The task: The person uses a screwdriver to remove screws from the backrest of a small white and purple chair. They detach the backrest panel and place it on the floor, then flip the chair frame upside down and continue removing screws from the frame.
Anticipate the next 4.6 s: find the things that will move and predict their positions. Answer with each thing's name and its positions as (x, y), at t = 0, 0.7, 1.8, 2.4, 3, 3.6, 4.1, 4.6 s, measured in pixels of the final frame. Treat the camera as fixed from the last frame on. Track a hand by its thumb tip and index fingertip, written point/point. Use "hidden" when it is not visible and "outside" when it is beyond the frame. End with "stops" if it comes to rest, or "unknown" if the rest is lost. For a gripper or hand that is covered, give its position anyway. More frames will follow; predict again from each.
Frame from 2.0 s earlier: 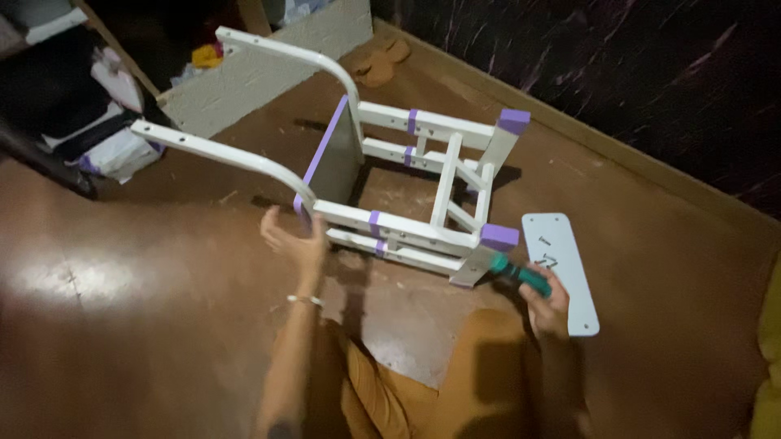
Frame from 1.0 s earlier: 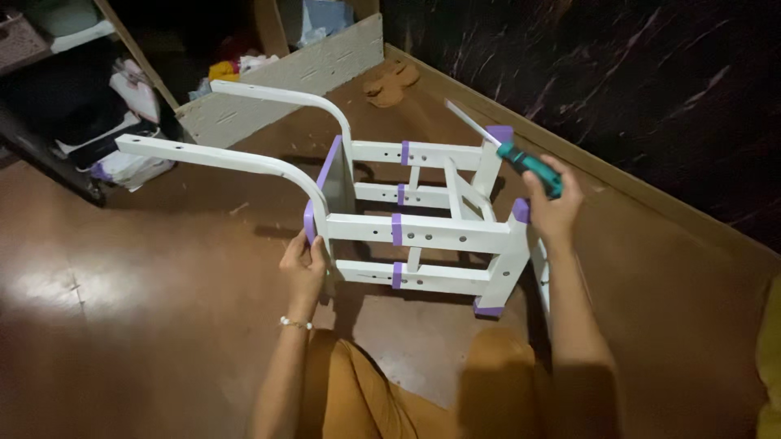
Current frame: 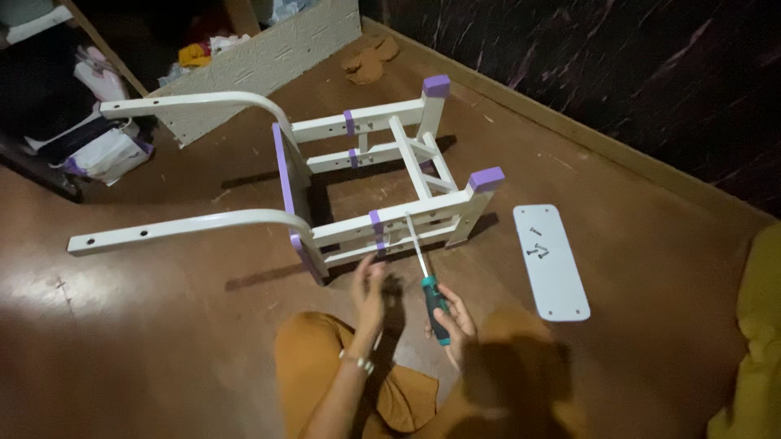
left hand: (378, 269)/(374, 256) (399, 236)/(410, 232) (395, 234)/(407, 236) (379, 215)/(380, 206) (399, 250)/(410, 251) stops
right hand: (438, 310)/(440, 284) (424, 317)/(430, 292) (422, 312)/(424, 295) (419, 312)/(431, 291) (438, 300)/(423, 297) (430, 324)/(436, 303) (420, 321)/(435, 294) (420, 317)/(431, 289)

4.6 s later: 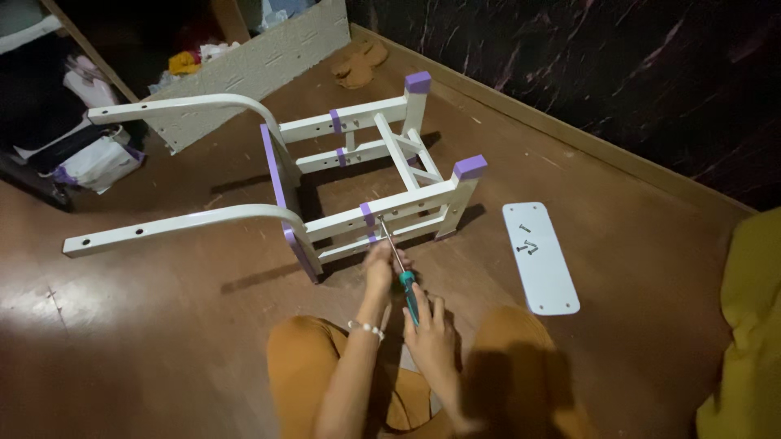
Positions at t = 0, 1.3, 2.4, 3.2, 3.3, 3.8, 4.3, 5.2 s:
left hand: (385, 245)/(397, 247) (369, 212)/(363, 203) (369, 211)/(362, 204) (369, 211)/(363, 203) (369, 210)/(362, 202) (400, 246)/(406, 255) (390, 242)/(401, 244) (390, 242)/(398, 237)
right hand: (406, 312)/(416, 285) (420, 294)/(415, 283) (415, 298)/(421, 286) (425, 294)/(414, 289) (434, 291)/(415, 291) (412, 301)/(419, 286) (397, 324)/(417, 296) (426, 314)/(432, 293)

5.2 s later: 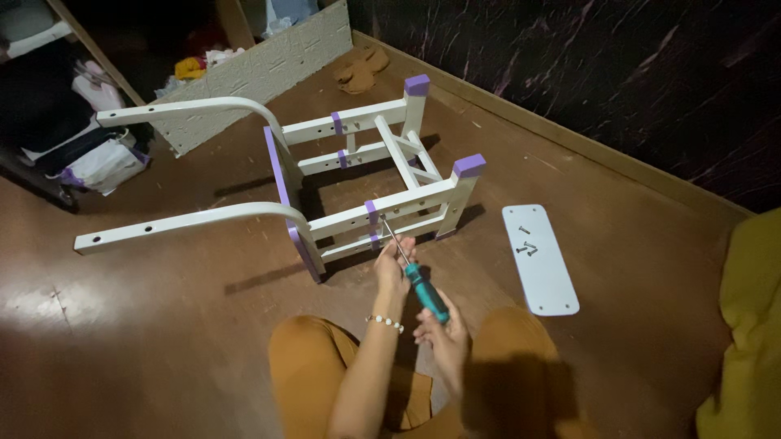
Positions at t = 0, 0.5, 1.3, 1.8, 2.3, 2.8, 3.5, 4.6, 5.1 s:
teal and black screwdriver: (411, 270) (411, 268) (413, 271) (409, 272) (410, 275) (408, 273) (411, 277) (400, 291) (407, 293)
left hand: (392, 242)/(400, 238) (393, 240)/(400, 241) (394, 243)/(401, 242) (391, 244)/(401, 242) (392, 246)/(402, 241) (392, 245)/(402, 242) (382, 246)/(390, 243) (361, 292)/(358, 290) (377, 241)/(381, 236)
right hand: (428, 312)/(434, 293) (441, 305)/(431, 296) (428, 314)/(432, 291) (428, 314)/(431, 293) (437, 307)/(417, 297) (443, 306)/(420, 297) (427, 309)/(429, 291) (417, 304)/(399, 310) (402, 320)/(417, 301)

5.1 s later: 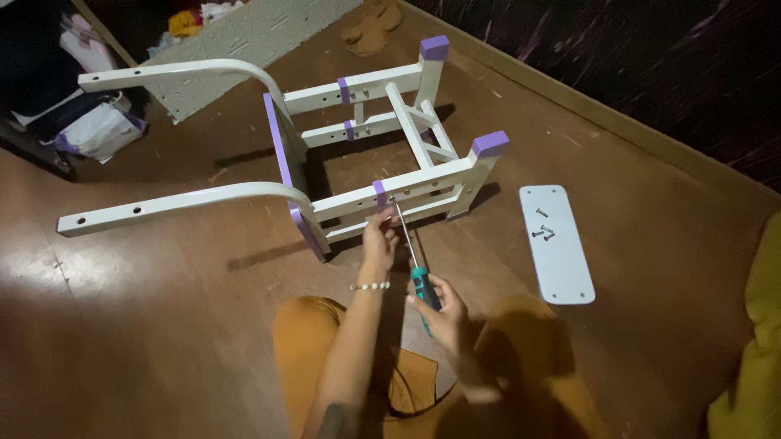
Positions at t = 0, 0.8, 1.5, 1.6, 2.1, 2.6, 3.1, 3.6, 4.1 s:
teal and black screwdriver: (417, 272) (427, 273) (440, 275) (450, 271) (469, 262) (491, 270) (550, 294) (592, 310) (574, 293)
long silver screw: (393, 201) (390, 200) (402, 226) (412, 247) (442, 274) (460, 283) (470, 280) (539, 292) (547, 293)
left hand: (388, 216)/(392, 212) (385, 193)/(392, 199) (399, 228)/(406, 231) (412, 247)/(415, 256) (439, 277)/(444, 284) (456, 287)/(458, 299) (471, 282)/(477, 289) (536, 291)/(541, 287) (547, 294)/(555, 286)
right hand: (411, 300)/(427, 280) (422, 298)/(431, 283) (425, 302)/(432, 289) (432, 296)/(440, 284) (448, 279)/(458, 271) (467, 287)/(478, 276) (521, 302)/(534, 295) (563, 309)/(577, 307) (558, 299)/(571, 296)

